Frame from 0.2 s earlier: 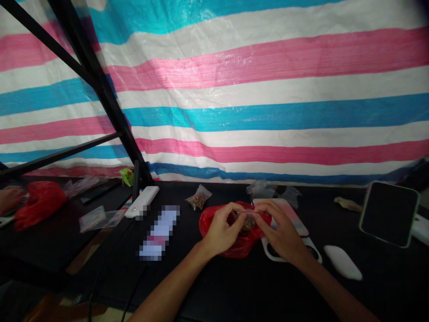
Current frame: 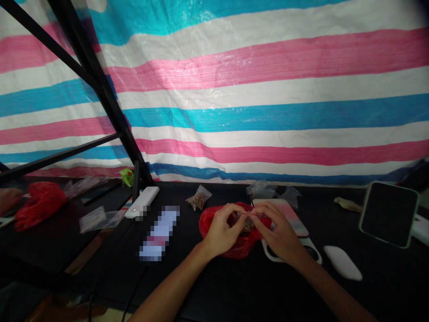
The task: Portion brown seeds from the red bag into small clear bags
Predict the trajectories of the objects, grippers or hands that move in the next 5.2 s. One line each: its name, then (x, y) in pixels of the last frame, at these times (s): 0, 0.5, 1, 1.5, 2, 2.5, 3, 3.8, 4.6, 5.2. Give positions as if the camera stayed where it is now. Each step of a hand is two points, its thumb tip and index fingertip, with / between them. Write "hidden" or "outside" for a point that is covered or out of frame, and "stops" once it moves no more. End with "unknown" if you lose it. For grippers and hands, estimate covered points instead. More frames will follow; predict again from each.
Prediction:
small clear zip bag of seeds: (246, 223) (248, 222) (226, 192) (203, 192) stops
small clear zip bag: hidden hidden hidden hidden hidden (254, 190) (237, 197) (218, 208) stops
red plastic bag of seeds: (234, 236) (234, 236) (234, 236) (229, 232) stops
left hand: (247, 215)/(247, 216) (250, 218)/(250, 221) (224, 195)/(222, 188) (203, 193)/(197, 187) (221, 206)/(225, 203) (216, 199)/(219, 189) (234, 210)/(229, 187) (227, 208)/(219, 212) (222, 207)/(219, 208) (229, 210)/(230, 207)
right hand: (253, 215)/(251, 217) (253, 218)/(251, 219) (266, 207)/(263, 194) (249, 224)/(249, 225) (253, 213)/(245, 209) (259, 190)/(259, 189) (246, 199)/(245, 198) (252, 212)/(238, 203) (243, 216)/(239, 211) (247, 213)/(239, 208)

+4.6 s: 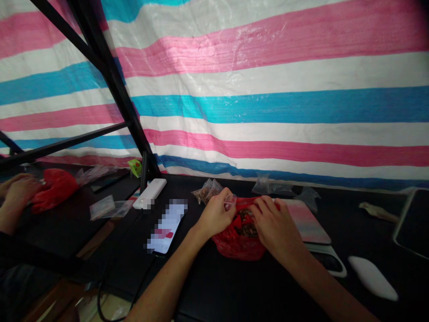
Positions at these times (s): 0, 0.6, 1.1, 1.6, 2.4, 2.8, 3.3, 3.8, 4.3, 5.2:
small clear zip bag: (229, 203) (229, 206) (225, 201) (226, 201) (231, 205) (225, 200) (226, 196) (229, 195) (235, 205) (242, 211)
small clear scoop cup: hidden hidden (250, 215) (250, 213) (252, 212) (252, 213) (252, 207) (252, 202) (250, 204) (253, 209)
left hand: (233, 206)/(230, 207) (240, 209)/(240, 206) (235, 203)/(233, 199) (239, 207)/(238, 203) (245, 209)/(243, 211) (239, 201)/(238, 201) (233, 196)/(232, 191) (237, 204)/(236, 188) (241, 211)/(243, 196) (252, 218)/(251, 204)
right hand: (255, 217)/(250, 211) (260, 214)/(251, 208) (256, 219)/(247, 212) (250, 218)/(244, 209) (250, 216)/(249, 208) (252, 216)/(248, 210) (254, 210)/(251, 204) (252, 205)/(253, 196) (250, 209)/(244, 200) (246, 214)/(243, 202)

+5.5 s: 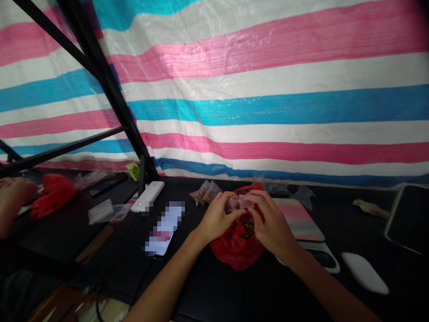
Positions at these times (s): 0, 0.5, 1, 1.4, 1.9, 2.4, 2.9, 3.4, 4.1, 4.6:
small clear zip bag: (233, 205) (221, 203) (225, 206) (221, 201) (222, 197) (231, 206) (234, 212) (227, 204) (225, 205) (222, 201)
red plastic bag of seeds: (237, 233) (237, 233) (239, 232) (238, 227) (238, 224) (239, 226) (239, 226) (239, 226) (236, 227) (236, 223)
small clear scoop cup: (246, 203) (251, 217) (246, 219) (246, 219) (246, 214) (245, 204) (242, 210) (252, 199) (245, 214) (245, 213)
left hand: (246, 212)/(239, 199) (236, 210)/(224, 206) (233, 223)/(232, 210) (231, 213)/(228, 201) (234, 208)/(228, 196) (237, 210)/(236, 201) (243, 218)/(242, 207) (238, 206)/(234, 202) (236, 213)/(230, 209) (234, 208)/(229, 205)
right hand: (253, 207)/(243, 200) (268, 228)/(246, 221) (253, 227)/(239, 220) (253, 228)/(240, 218) (251, 221)/(240, 210) (247, 209)/(241, 196) (244, 214)/(234, 202) (257, 204)/(249, 195) (250, 219)/(243, 211) (251, 220)/(244, 212)

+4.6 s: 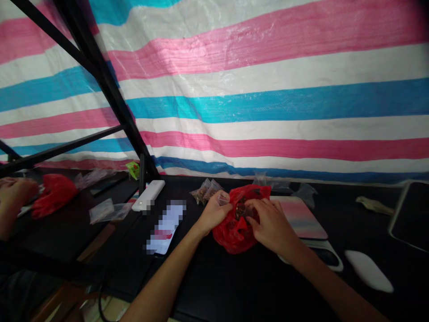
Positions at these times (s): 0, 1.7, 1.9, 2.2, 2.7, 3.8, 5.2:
small clear zip bag: (223, 199) hidden (216, 200) (219, 203) (220, 200) (233, 208) (297, 197)
red plastic bag of seeds: (237, 221) (238, 213) (240, 214) (241, 216) (243, 217) (247, 220) (237, 214)
small clear scoop cup: (247, 211) (243, 214) (245, 212) (245, 214) (241, 217) (243, 201) hidden
right hand: (252, 217)/(245, 210) (249, 219)/(239, 210) (247, 219)/(240, 208) (254, 218)/(242, 210) (247, 222)/(244, 213) (253, 207)/(242, 198) (290, 200)/(289, 195)

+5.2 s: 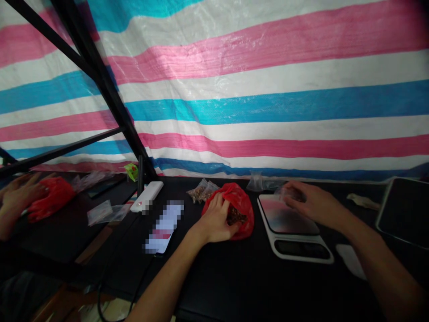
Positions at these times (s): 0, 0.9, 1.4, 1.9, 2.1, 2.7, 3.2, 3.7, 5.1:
small clear zip bag: (290, 194) (290, 211) (286, 207) (283, 205) (282, 197) (244, 212) (228, 199) (228, 203) (216, 191)
red plastic bag of seeds: (233, 212) (236, 211) (237, 212) (235, 213) (235, 213) (235, 213) (235, 213) (240, 217) (238, 216)
left hand: (240, 227)/(239, 200) (217, 194)/(224, 195) (219, 196)/(226, 198) (225, 199)/(231, 198) (230, 202)/(233, 196) (252, 221)/(253, 197) (233, 208)/(227, 203) (228, 228)/(233, 203) (227, 201)/(224, 190)
right hand: (284, 198)/(284, 193) (296, 180)/(295, 186) (286, 214)/(278, 195) (279, 213)/(272, 194) (280, 197)/(275, 185) (249, 215)/(243, 188) (250, 210)/(239, 205) (252, 220)/(237, 210) (239, 211)/(239, 205)

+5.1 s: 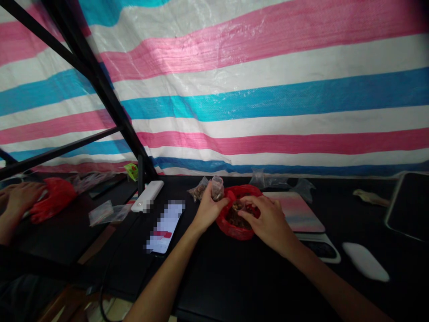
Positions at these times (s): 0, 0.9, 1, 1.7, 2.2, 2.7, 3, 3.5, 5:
small clear zip bag: (217, 190) (234, 208) (234, 207) (224, 203) (227, 206) (220, 206) (215, 206) (216, 201) (224, 199)
small clear scoop cup: (243, 207) (246, 199) (248, 197) (252, 210) (246, 213) (247, 214) (243, 217) (242, 218) (249, 200)
left hand: (229, 199)/(225, 189) (248, 211)/(241, 205) (247, 209)/(240, 206) (224, 210)/(227, 202) (234, 215)/(229, 206) unknown
right hand: (241, 210)/(241, 203) (251, 204)/(242, 189) (251, 202)/(245, 188) (257, 214)/(248, 208) (249, 215)/(242, 210) (252, 218)/(243, 213) (246, 221)/(239, 215) (243, 223)/(236, 218) (249, 204)/(247, 192)

